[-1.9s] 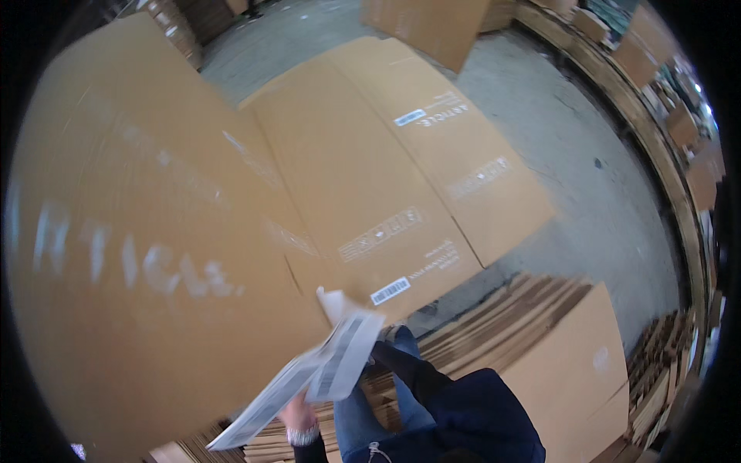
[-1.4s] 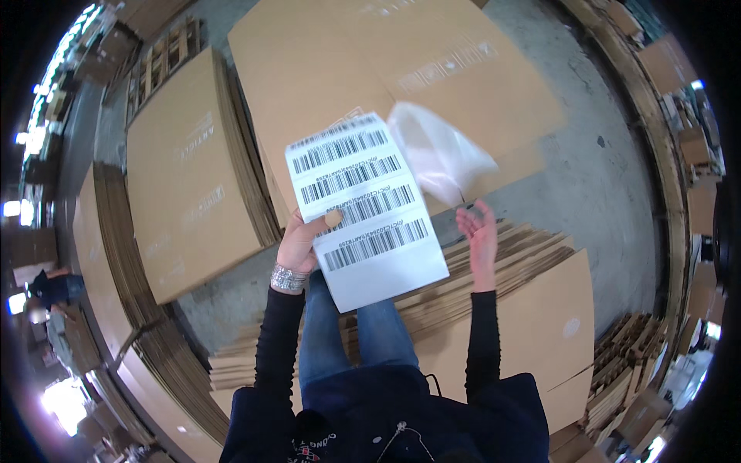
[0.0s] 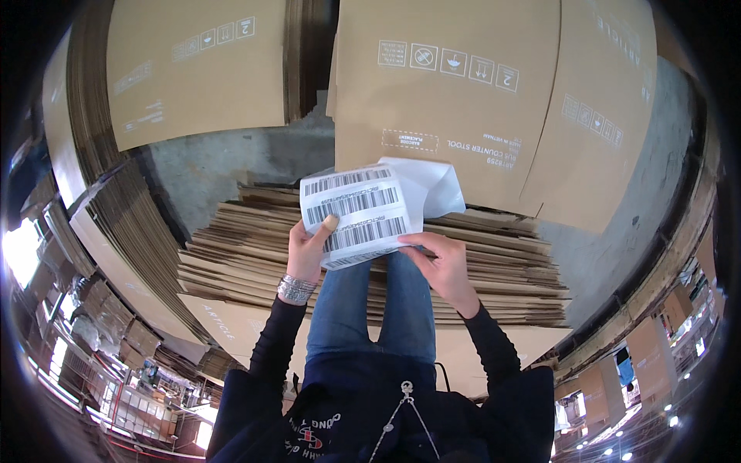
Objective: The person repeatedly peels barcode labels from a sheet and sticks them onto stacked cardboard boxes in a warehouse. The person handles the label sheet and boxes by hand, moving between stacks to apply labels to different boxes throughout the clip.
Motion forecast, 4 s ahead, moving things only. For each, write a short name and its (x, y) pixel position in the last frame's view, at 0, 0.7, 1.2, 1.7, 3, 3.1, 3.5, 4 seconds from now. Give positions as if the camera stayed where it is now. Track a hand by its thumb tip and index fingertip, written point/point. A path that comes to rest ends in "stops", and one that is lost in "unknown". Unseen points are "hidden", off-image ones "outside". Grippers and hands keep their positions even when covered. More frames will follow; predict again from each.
white barcode label sheet: (365, 211) (358, 229) (328, 242) (327, 240) (337, 179) (351, 172) (432, 147) (512, 93)
white barcode sticker: (365, 256) (364, 261) (411, 162) (415, 142) (424, 159) stops
white barcode sticker: (365, 233) (363, 256) (276, 235) (288, 242) (342, 197) (347, 191) (442, 153) (615, 102)
white barcode sticker: (353, 204) (348, 226) (261, 231) (273, 231) (336, 175) (349, 168) (422, 129) (532, 77)
left hand: (332, 220)/(333, 213) (334, 253)/(335, 239) (265, 249)/(261, 242) (273, 253)/(271, 245) (319, 201)/(320, 187) (323, 184)/(328, 174) (400, 136)/(399, 128) (521, 68)/(516, 53)
right hand: (407, 251)/(403, 239) (397, 267)/(393, 260) (436, 169)/(436, 167) (435, 142)/(436, 142) (380, 185)/(372, 160) (391, 181)/(385, 157) (490, 167)/(488, 158) (624, 124)/(624, 121)

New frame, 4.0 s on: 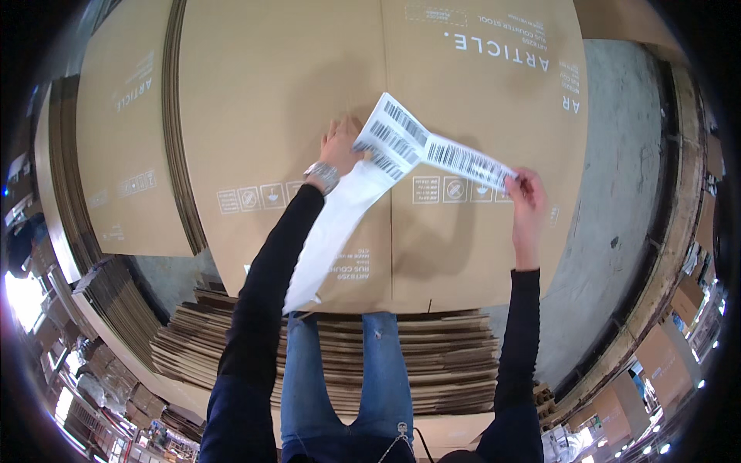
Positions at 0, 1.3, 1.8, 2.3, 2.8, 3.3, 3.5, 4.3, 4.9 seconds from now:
white barcode label sheet: (359, 191) (360, 166) (365, 163) (362, 165) (382, 158) (290, 229) (196, 299) (189, 340) (171, 349)
flattened ARTICLE cardboard box: (127, 127) (127, 127) (127, 127) (127, 127) (127, 127) (127, 127) (127, 127) (156, 140) (163, 129)
white barcode sticker: (469, 162) (436, 21) (434, 20) (445, 12) (465, 22) stops
white barcode sticker: (383, 161) (395, 142) (395, 144) (391, 146) (398, 136) (278, 218) (179, 308) (179, 342) (175, 321)
left hand: (364, 157)/(360, 138) (385, 137)/(369, 125) (384, 137)/(369, 125) (376, 138)/(364, 125) (390, 130)/(376, 113) (260, 230)/(259, 208) (177, 319)/(182, 300) (178, 356)/(186, 345) (147, 356)/(154, 340)
right hand: (509, 180)/(512, 173) (470, 25)/(469, 23) (460, 29)/(466, 22) (381, 33)/(405, 11) (468, 171)/(494, 160) (389, 239)/(421, 229) (341, 215)/(350, 208) (206, 235)/(226, 231) (199, 283)/(203, 274)

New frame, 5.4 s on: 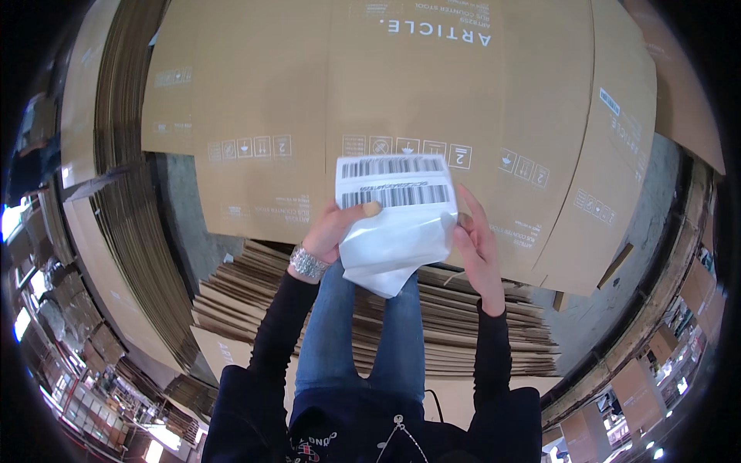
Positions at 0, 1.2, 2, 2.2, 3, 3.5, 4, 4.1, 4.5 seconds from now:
white barcode label sheet: (396, 220) (308, 278) (312, 294) (313, 296) (314, 296) (302, 245) (289, 161) stops
white barcode sticker: (396, 196) (283, 233) (250, 206) (251, 204) (252, 204) (238, 209) (239, 207) (244, 206) (239, 210)
left hand: (372, 211)/(375, 190) (264, 298)/(270, 291) (281, 320)/(282, 316) (282, 321)/(282, 316) (282, 321)/(283, 317) (259, 264)/(268, 253) (238, 206)/(237, 207) (238, 206)/(238, 207) (229, 216)/(229, 215)
right hand: (457, 233)/(461, 200) (300, 224)/(299, 222) (269, 200)/(269, 199) (270, 198)/(270, 197) (270, 200)/(274, 195) (257, 193)/(265, 207) (259, 196)/(261, 192) (269, 201)/(271, 197) (270, 201)/(272, 197)

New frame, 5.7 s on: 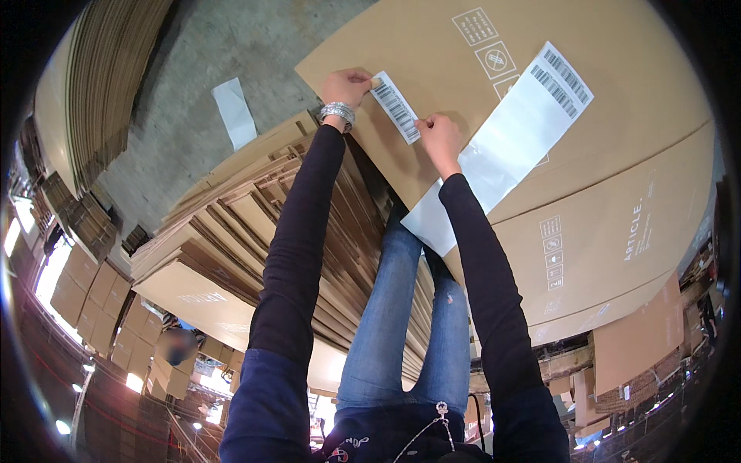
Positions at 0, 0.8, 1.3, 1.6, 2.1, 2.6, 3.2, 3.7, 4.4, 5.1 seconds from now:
white barcode label sheet: (504, 145) (492, 146) (486, 135) (487, 152) (507, 139) (377, 302) (406, 333) (430, 395) (431, 415) outside
left hand: (376, 83)/(370, 83) (423, 132)/(402, 101) (429, 154)/(424, 122) (462, 220)/(457, 196) (347, 335)/(333, 342) (370, 338)/(365, 345) (371, 332)/(364, 335) (367, 340)/(373, 327) (400, 369)/(430, 356) outside
right hand: (417, 123)/(425, 132) (549, 87)/(582, 109) (542, 99)/(568, 110) (533, 153)/(540, 145) (561, 181)/(568, 171) (353, 296)/(360, 269) (395, 346)/(403, 335) (445, 402)/(448, 392) outside outside

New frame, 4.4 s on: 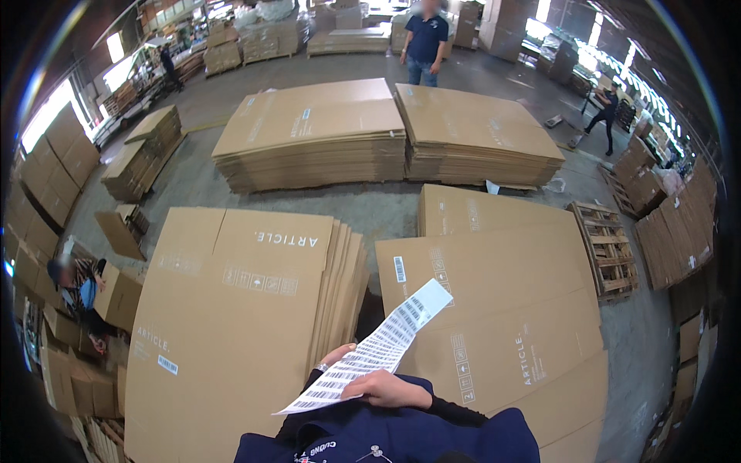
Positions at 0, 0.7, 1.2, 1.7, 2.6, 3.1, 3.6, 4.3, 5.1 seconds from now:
white barcode label sheet: (370, 357) (416, 293) (452, 272) (397, 331) (404, 262) (334, 266) (313, 270) (317, 261) (379, 278)
left hand: (348, 343)/(368, 352) (381, 315)/(388, 304) (379, 341)/(387, 336) (401, 344)/(386, 331) (390, 317)/(370, 280) (331, 301)/(336, 286) (307, 297)/(304, 280) (297, 273)/(293, 254) (356, 299)/(359, 279)
right hand: (363, 397)/(343, 396) (436, 303)/(435, 292) (493, 265)/(504, 246) (426, 262)/(401, 268) (392, 284)/(409, 268) (388, 292)/(387, 281) (393, 316)/(397, 311) (408, 345)/(406, 337) (441, 256)/(440, 212)

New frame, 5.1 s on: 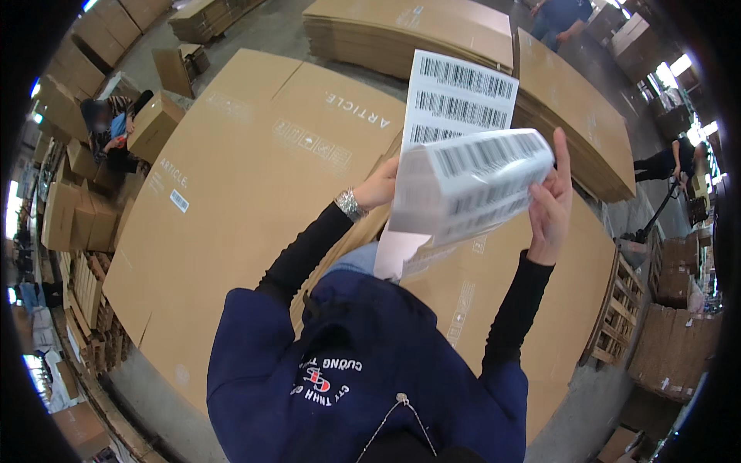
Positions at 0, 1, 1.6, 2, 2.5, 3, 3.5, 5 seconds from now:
white barcode label sheet: (457, 168) (488, 149) (474, 163) (470, 163) (481, 153) (472, 142) (471, 141) (434, 156)
left hand: (418, 181)/(429, 162) (421, 137)/(416, 122) (433, 176)/(434, 167) (429, 183)/(426, 161) (425, 179)/(412, 163) (417, 189)/(407, 184) (406, 187)/(405, 184) (409, 131)/(410, 112)
right hand: (538, 178)/(552, 137) (543, 124)/(537, 114) (535, 139)/(533, 128) (540, 144)/(539, 134) (543, 133)/(540, 122) (535, 123)/(531, 114) (532, 122)/(527, 113) (473, 217)/(461, 206)

